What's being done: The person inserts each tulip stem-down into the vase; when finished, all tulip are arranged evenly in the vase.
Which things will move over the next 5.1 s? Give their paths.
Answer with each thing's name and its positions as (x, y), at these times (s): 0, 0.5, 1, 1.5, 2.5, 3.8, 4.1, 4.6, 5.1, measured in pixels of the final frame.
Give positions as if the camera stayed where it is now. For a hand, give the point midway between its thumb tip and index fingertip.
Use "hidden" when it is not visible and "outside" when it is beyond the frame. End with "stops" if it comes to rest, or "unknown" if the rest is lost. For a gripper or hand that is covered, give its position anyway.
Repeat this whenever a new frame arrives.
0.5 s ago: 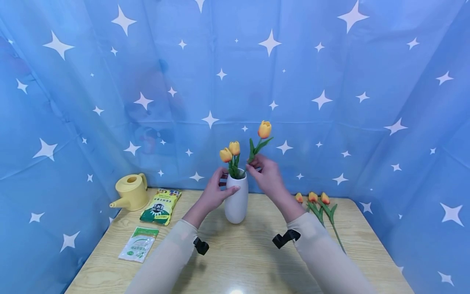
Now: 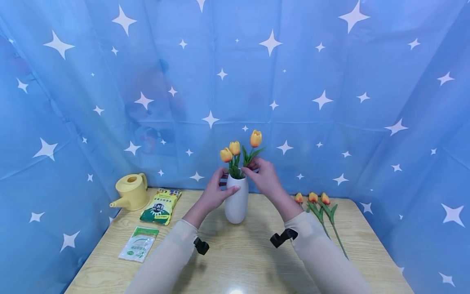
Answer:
yellow-orange tulip: (250, 157) (239, 162) (242, 164) stops
yellow-orange tulip: (303, 207) (303, 207) (303, 207) (303, 207) (303, 207) (303, 207) (303, 207) (305, 216) (305, 216)
right hand: (248, 168) (246, 168) (246, 168) (247, 169) (279, 186) (315, 223) (317, 226) stops

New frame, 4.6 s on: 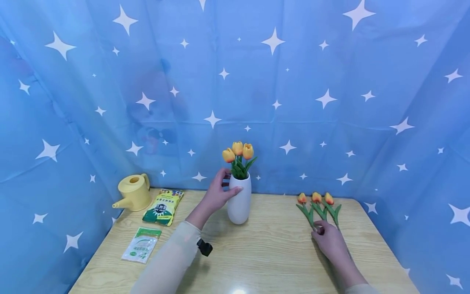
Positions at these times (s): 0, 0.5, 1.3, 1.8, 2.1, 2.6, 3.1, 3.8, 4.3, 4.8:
yellow-orange tulip: (310, 218) (310, 218) (307, 215) (308, 213) (316, 210) (323, 204) (324, 193) (333, 179) (335, 168) (324, 162)
right hand: (320, 228) (320, 228) (314, 225) (310, 223) (309, 216) (315, 204) (314, 192) (323, 177) (326, 166) (314, 161)

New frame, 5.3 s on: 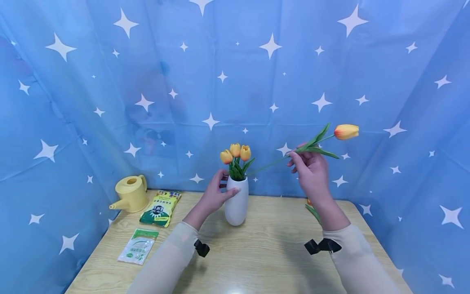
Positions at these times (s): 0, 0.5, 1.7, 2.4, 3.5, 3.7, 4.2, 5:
yellow-orange tulip: (306, 149) (297, 146) (273, 150) (265, 154) (253, 166) (254, 168) (249, 168) (246, 169)
right hand: (297, 152) (289, 149) (266, 158) (259, 163) (252, 172) stops

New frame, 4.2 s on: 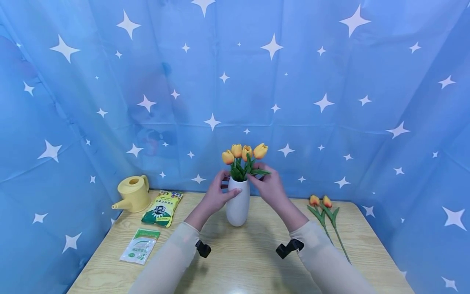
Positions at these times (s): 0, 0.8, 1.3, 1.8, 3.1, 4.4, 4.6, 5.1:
yellow-orange tulip: (322, 218) (322, 218) (322, 218) (322, 218) (322, 218) (321, 218) (322, 218) (310, 214)
right hand: (253, 173) (251, 173) (251, 175) (257, 179) (324, 215) (333, 232) (333, 231) (322, 231)

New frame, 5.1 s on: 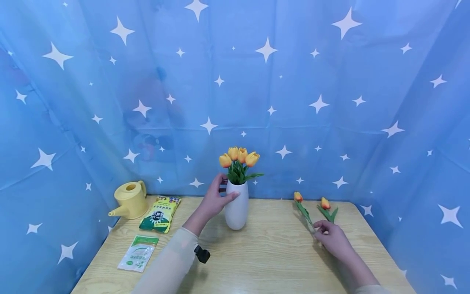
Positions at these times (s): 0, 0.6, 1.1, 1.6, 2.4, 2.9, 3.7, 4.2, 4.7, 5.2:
yellow-orange tulip: (307, 216) (317, 215) (318, 205) (323, 192) (317, 166) (300, 162) (266, 157) (254, 161) (245, 163) (239, 165)
right hand: (321, 231) (308, 223) (308, 208) (312, 195) (299, 168) (286, 166) (258, 168) (249, 172) (243, 175) (239, 178)

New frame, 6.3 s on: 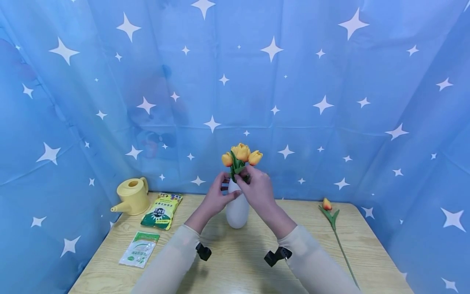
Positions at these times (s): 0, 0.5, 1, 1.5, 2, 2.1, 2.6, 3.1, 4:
right hand: (242, 176) (240, 178) (239, 179) (244, 180) (265, 192) (272, 196) (315, 212) (339, 227) (343, 236)

